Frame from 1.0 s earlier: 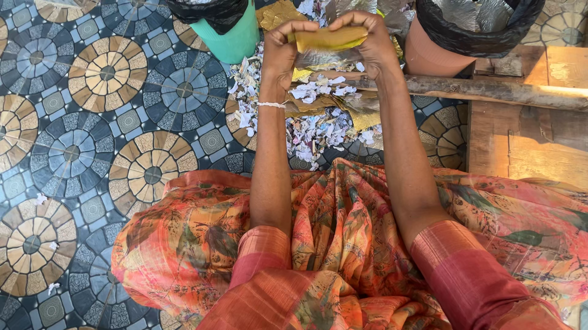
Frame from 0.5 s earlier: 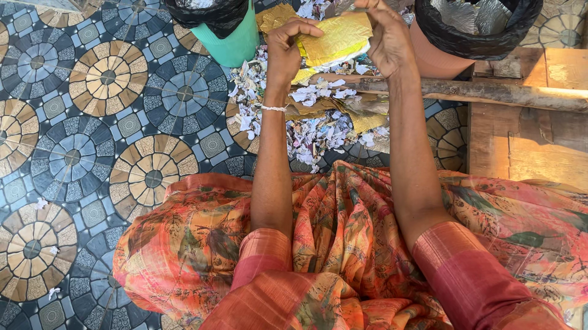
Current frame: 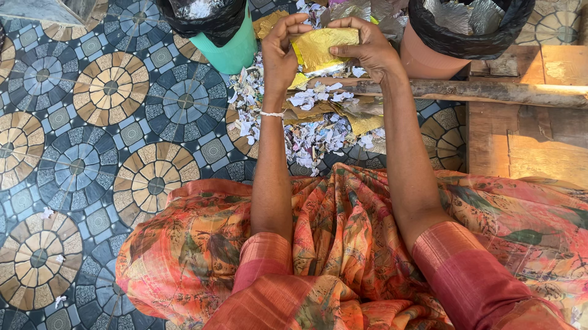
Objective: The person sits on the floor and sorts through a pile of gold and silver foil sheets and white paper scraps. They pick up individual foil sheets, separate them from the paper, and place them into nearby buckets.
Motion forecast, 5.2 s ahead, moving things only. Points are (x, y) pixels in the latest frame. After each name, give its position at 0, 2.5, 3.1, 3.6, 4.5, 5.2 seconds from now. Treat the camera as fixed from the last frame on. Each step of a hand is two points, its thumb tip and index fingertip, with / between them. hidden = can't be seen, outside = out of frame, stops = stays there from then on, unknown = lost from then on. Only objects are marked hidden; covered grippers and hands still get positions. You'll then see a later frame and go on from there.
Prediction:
folded gold foil sheets: (325, 49) (454, 8) stops
gold and silver foil sheet: hidden (286, 65) (286, 51) (320, 67) (349, 55) (349, 69)
left hand: (304, 41)/(306, 20) (280, 90)/(274, 79) (288, 52)/(293, 47) (296, 55)/(296, 42) (278, 80)/(277, 77) (289, 85)/(288, 84)
right hand: (332, 51)/(331, 28) (396, 21)/(392, 20) (330, 65)/(330, 34) (336, 56)/(331, 41) (364, 42)/(369, 42) (362, 53)/(362, 54)

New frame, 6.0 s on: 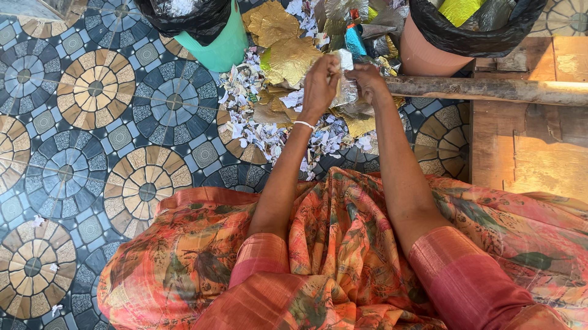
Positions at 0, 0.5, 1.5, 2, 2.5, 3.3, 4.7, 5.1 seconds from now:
gold and silver foil sheet: (345, 81) (336, 76) (338, 81) (341, 77) (349, 79) (357, 81) (335, 73) (335, 75)
left hand: (338, 74)/(336, 64) (337, 82)/(335, 59) (340, 95)/(354, 91) (336, 82)/(330, 68) (326, 88)/(307, 68) (307, 85)/(297, 69) (317, 76)/(316, 72) (318, 77)/(313, 73)
right hand: (345, 74)/(346, 71) (346, 74)/(344, 71) (347, 62)/(347, 67) (352, 71)/(355, 69) (358, 71)/(360, 66) (364, 72)/(374, 71) (349, 54)/(352, 63) (338, 76)/(342, 65)

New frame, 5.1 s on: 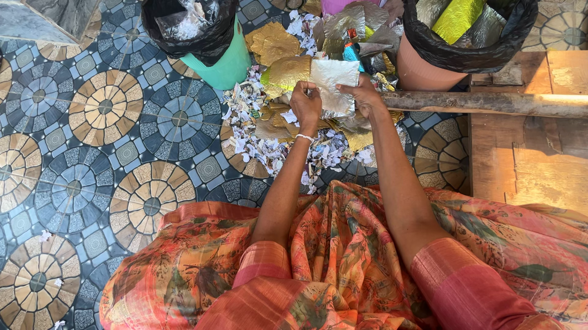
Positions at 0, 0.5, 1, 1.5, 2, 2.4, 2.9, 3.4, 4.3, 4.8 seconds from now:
gold and silver foil sheet: (334, 87) (332, 88) (335, 92) (330, 87) (327, 89) (325, 87) (345, 104) (387, 63) (433, 32) (439, 38)
gold and silver foil sheet: hidden hidden hidden hidden hidden hidden hidden (292, 81) (292, 81) (254, 77)
left hand: (317, 90)/(312, 85) (322, 86)/(310, 80) (320, 94)/(322, 84) (312, 93)/(316, 86) (300, 71)/(306, 66) (317, 78)/(305, 59) (326, 64)/(329, 54) (296, 54)/(296, 47) (261, 75)/(261, 70) (275, 113)/(276, 95)
right hand: (336, 88)/(340, 77) (335, 91)/(340, 74) (340, 88)/(340, 79) (358, 63)/(343, 71) (339, 85)/(340, 75) (336, 76)/(337, 66) (341, 62)/(341, 60) (408, 36)/(409, 36) (448, 15)/(452, 11) (383, 31)/(382, 21)

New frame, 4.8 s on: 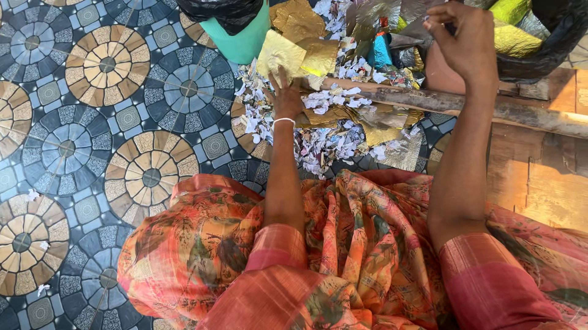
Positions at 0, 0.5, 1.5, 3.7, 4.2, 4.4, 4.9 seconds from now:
gold and silver foil sheet: (280, 57) (274, 48) (391, 44) hidden hidden hidden (369, 83)
gold and silver foil sheet: hidden hidden hidden (332, 95) (343, 93) (331, 83) (357, 81)
left hand: (294, 97)/(297, 80) (288, 73)/(286, 64) (306, 60)/(308, 45) (344, 121)/(351, 95) (341, 102)/(348, 98) (339, 88)/(345, 88) (337, 56)/(335, 60)
right hand: (431, 26)/(433, 16) (425, 32)/(426, 17) (405, 42)/(409, 35) unknown

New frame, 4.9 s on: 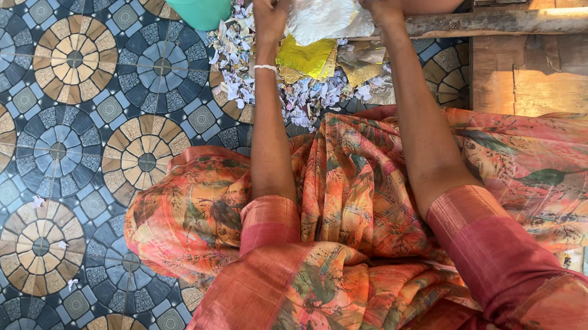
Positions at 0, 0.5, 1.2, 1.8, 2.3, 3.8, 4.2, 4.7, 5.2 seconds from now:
gold and silver foil sheet: (329, 18) (319, 20) (317, 18) (324, 13) (337, 11) (341, 4) (333, 9) (313, 13) (327, 9)
gold and silver foil sheet: (306, 56) (306, 56) (306, 56) (306, 56) (306, 56) (308, 10) (311, 17) (313, 20) hidden
left hand: outside/(287, 0) outside (290, 2)/(283, 3) (311, 2)/outside (325, 37)/(311, 15) outside (291, 0)/outside (293, 4)/outside (317, 1)/outside
right hand: (359, 1)/(366, 1) (338, 8)/(337, 1) outside (330, 11)/outside (345, 2)/outside (339, 8)/outside outside outside (327, 11)/(342, 3)

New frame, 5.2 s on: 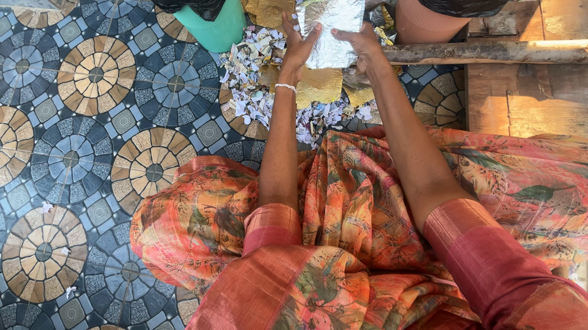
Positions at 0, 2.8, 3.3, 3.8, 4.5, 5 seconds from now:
gold and silver foil sheet: (319, 86) (319, 86) (317, 70) (314, 38) (347, 20) (347, 16)
left hand: (322, 25)/(282, 12) (312, 86)/(320, 63) (309, 68)/(311, 63) (308, 41)/(308, 32) (314, 85)/(320, 72) (313, 82)/(320, 71)

